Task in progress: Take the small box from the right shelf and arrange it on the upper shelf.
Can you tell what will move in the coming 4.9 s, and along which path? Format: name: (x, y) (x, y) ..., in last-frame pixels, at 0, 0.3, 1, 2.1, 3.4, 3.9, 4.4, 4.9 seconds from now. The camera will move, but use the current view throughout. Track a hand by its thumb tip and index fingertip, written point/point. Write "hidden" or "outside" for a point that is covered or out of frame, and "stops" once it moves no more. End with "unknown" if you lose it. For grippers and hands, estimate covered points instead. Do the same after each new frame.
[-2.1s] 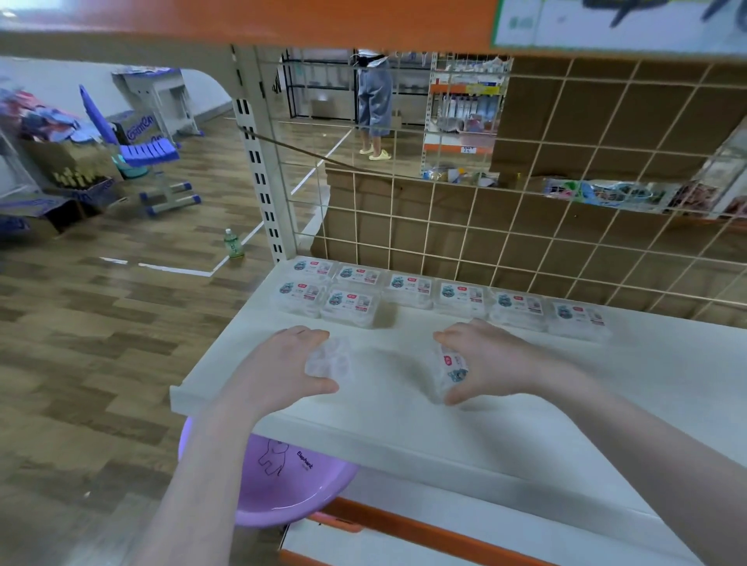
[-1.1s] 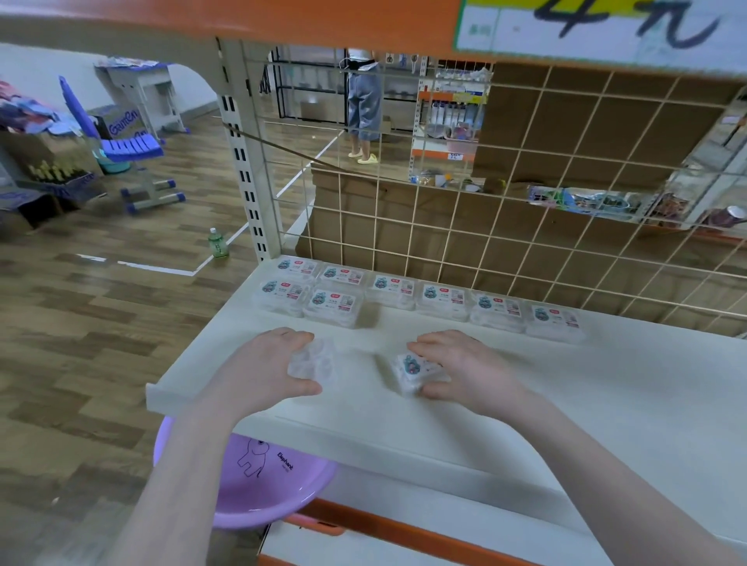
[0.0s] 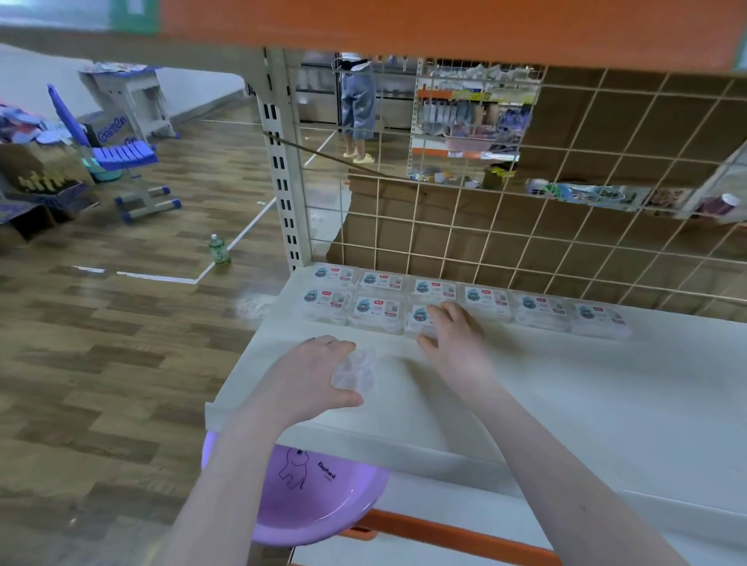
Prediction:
small clear plastic box: (354, 372) (365, 374) (487, 396) (495, 369) (472, 335) (466, 329) (480, 332) (477, 328)
left hand: (366, 391)/(359, 333) (374, 393)/(374, 334) (525, 421)/(515, 362) (526, 342)/(528, 332) (505, 344)/(502, 316) (499, 340)/(497, 310) (524, 356)/(518, 332) (655, 421)/(643, 379)
right hand: (425, 330)/(429, 308) (463, 352)/(473, 328) (608, 384)/(604, 363) (616, 400)/(618, 385) (618, 404)/(617, 387) (621, 391)/(609, 373) (698, 429)/(699, 424) outside

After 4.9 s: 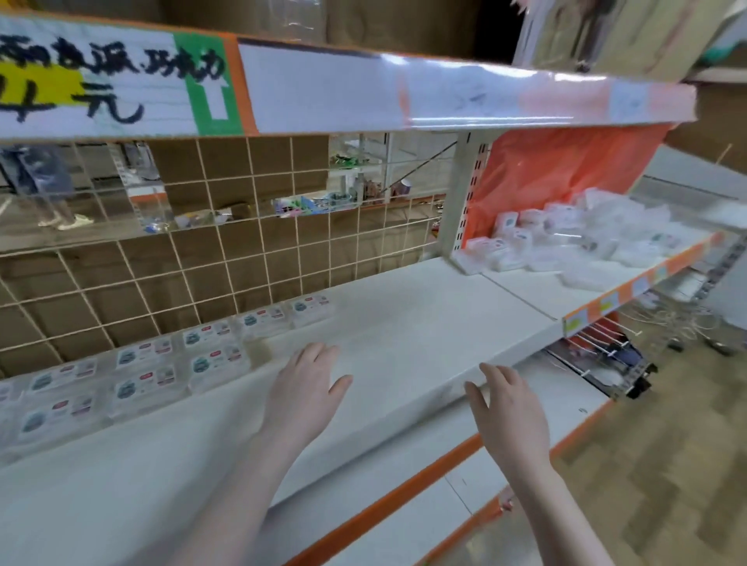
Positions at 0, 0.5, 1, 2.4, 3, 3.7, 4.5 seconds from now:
small clear plastic box: (587, 278) (587, 278) (587, 278) (571, 272) (572, 276) (574, 273) (567, 298)
small clear plastic box: (466, 263) (466, 263) (466, 263) (486, 280) (489, 290) (500, 290) (509, 337)
left hand: (349, 367)/(337, 340) (510, 322)/(489, 298) (532, 286)/(511, 269) (514, 281)/(493, 263) (508, 290)/(487, 272) (518, 292)/(502, 284) (541, 332)/(507, 309)
right hand: (471, 380)/(483, 363) (602, 343)/(605, 337) (614, 301)/(615, 291) (567, 272)/(569, 274) (567, 278)/(561, 265) (578, 278)/(574, 264) (569, 302)/(554, 284)

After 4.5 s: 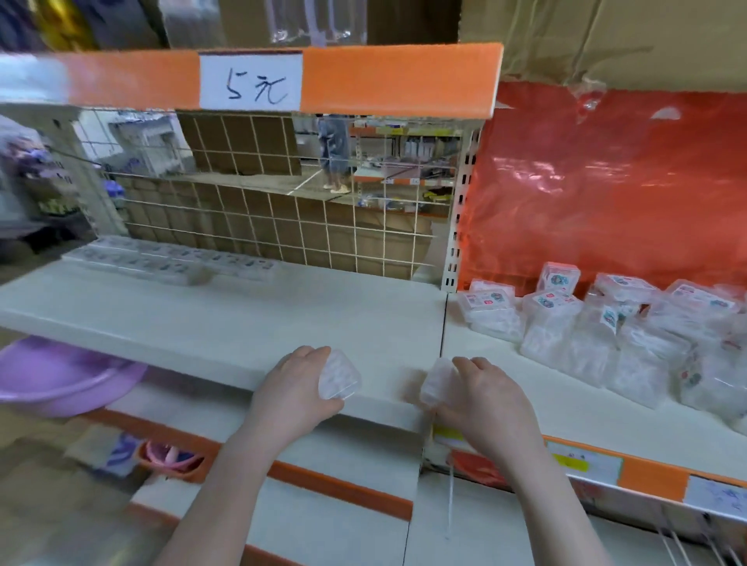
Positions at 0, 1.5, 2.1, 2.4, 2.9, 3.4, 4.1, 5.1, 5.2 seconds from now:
small clear plastic box: (441, 384) (202, 301) (203, 299) (179, 278) (193, 286) (213, 308) (208, 283) (205, 277) (205, 277)
small clear plastic box: (337, 377) (131, 307) (126, 292) (121, 289) (139, 287) (148, 290) (129, 299) (125, 306) (132, 310)
left hand: (345, 387)/(332, 341) (121, 314)/(121, 280) (115, 297)/(118, 263) (111, 292)/(115, 261) (128, 292)/(133, 267) (136, 296)/(143, 264) (117, 301)/(126, 269) (110, 310)/(131, 279) (116, 314)/(138, 282)
right hand: (436, 389)/(449, 359) (195, 306)/(214, 290) (189, 309)/(206, 291) (163, 285)/(185, 265) (181, 296)/(208, 266) (208, 322)/(234, 286) (207, 287)/(217, 268) (209, 297)/(221, 283) (217, 305)/(230, 291)

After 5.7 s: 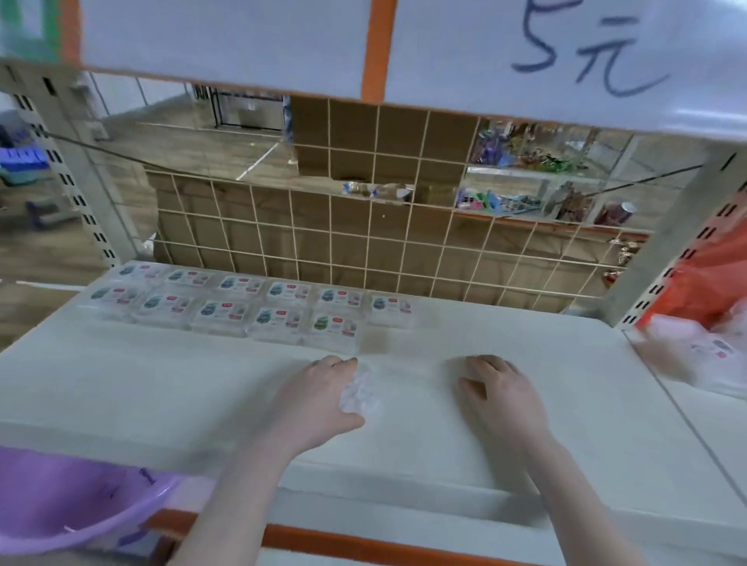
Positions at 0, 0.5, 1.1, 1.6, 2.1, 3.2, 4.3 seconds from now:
small clear plastic box: (358, 391) (396, 398) (402, 397) (397, 375) (404, 372) (394, 338) (389, 341)
left hand: (365, 408)/(360, 346) (399, 422)/(391, 354) (409, 390)/(396, 389) (408, 351)/(407, 334) (416, 384)/(408, 338) (401, 342)/(404, 315) (499, 415)/(497, 371)
right hand: (465, 378)/(464, 365) (478, 383)/(477, 368) (476, 379)/(473, 361) (475, 376)/(474, 360) (475, 377)/(474, 361) (480, 377)/(474, 361) (655, 533)/(701, 518)

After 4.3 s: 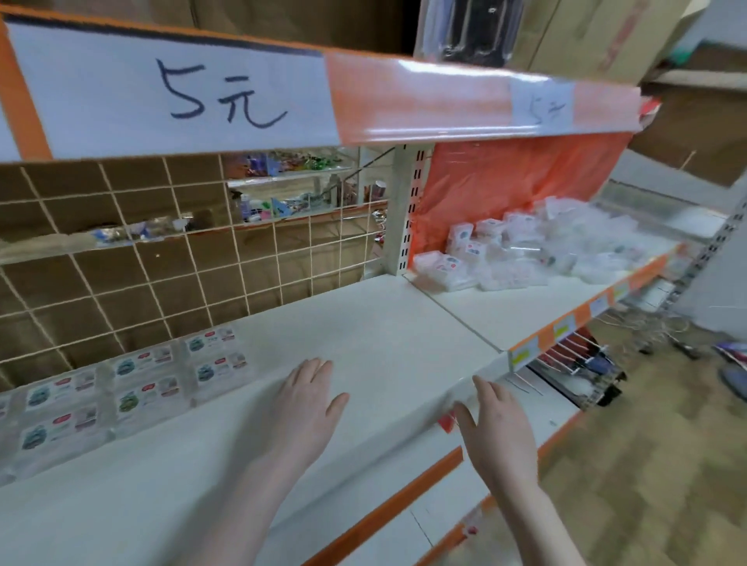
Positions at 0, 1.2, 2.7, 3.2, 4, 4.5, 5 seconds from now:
small clear plastic box: hidden (535, 268) (532, 279) (536, 277) (534, 282) (537, 283) (516, 303)
small clear plastic box: (447, 267) (447, 267) (464, 276) (463, 279) (470, 303) (478, 306) (456, 333)
left hand: (344, 381)/(329, 348) (493, 291)/(471, 270) (478, 282)/(463, 262) (476, 282)/(453, 260) (486, 302)/(462, 279) (498, 306)/(471, 282) (480, 333)/(447, 302)
right hand: (459, 395)/(475, 369) (556, 306)/(560, 291) (527, 312)/(525, 292) (528, 309)/(537, 295) (526, 290)/(526, 279) (536, 297)/(525, 280) (513, 314)/(496, 291)

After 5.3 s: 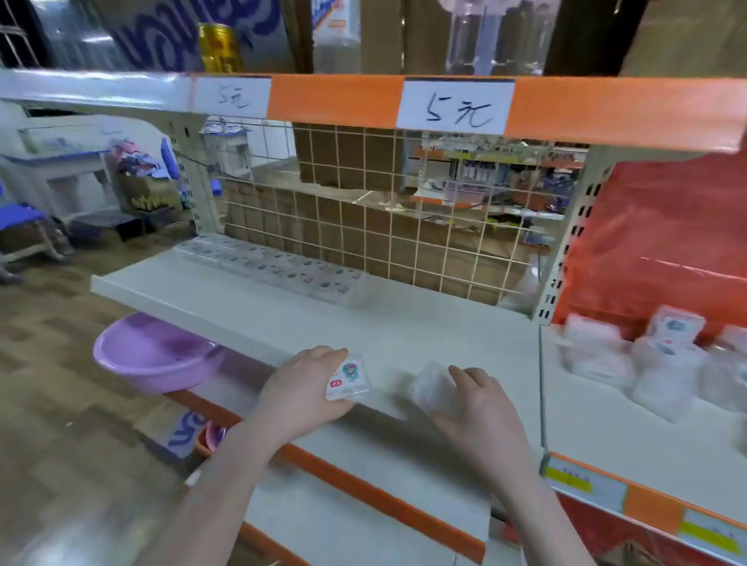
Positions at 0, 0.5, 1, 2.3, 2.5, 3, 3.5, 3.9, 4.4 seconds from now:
small clear plastic box: (434, 390) (271, 365) (215, 296) (159, 271) (152, 263) (153, 256) (182, 282) (177, 281) (167, 264)
small clear plastic box: (345, 378) (160, 367) (125, 291) (94, 256) (90, 258) (98, 259) (118, 259) stops
left hand: (358, 392)/(352, 339) (163, 380)/(166, 342) (127, 298)/(123, 270) (93, 262)/(97, 249) (90, 263)/(95, 250) (97, 265)/(99, 253) (118, 266)/(121, 252) (121, 266)/(127, 250) (115, 264)/(119, 249)
right hand: (432, 404)/(444, 372) (268, 379)/(286, 342) (213, 303)/(228, 283) (151, 273)/(168, 260) (142, 266)/(161, 250) (145, 266)/(157, 243) (175, 295)/(199, 271) (171, 289)/(188, 267) (162, 270)/(174, 262)

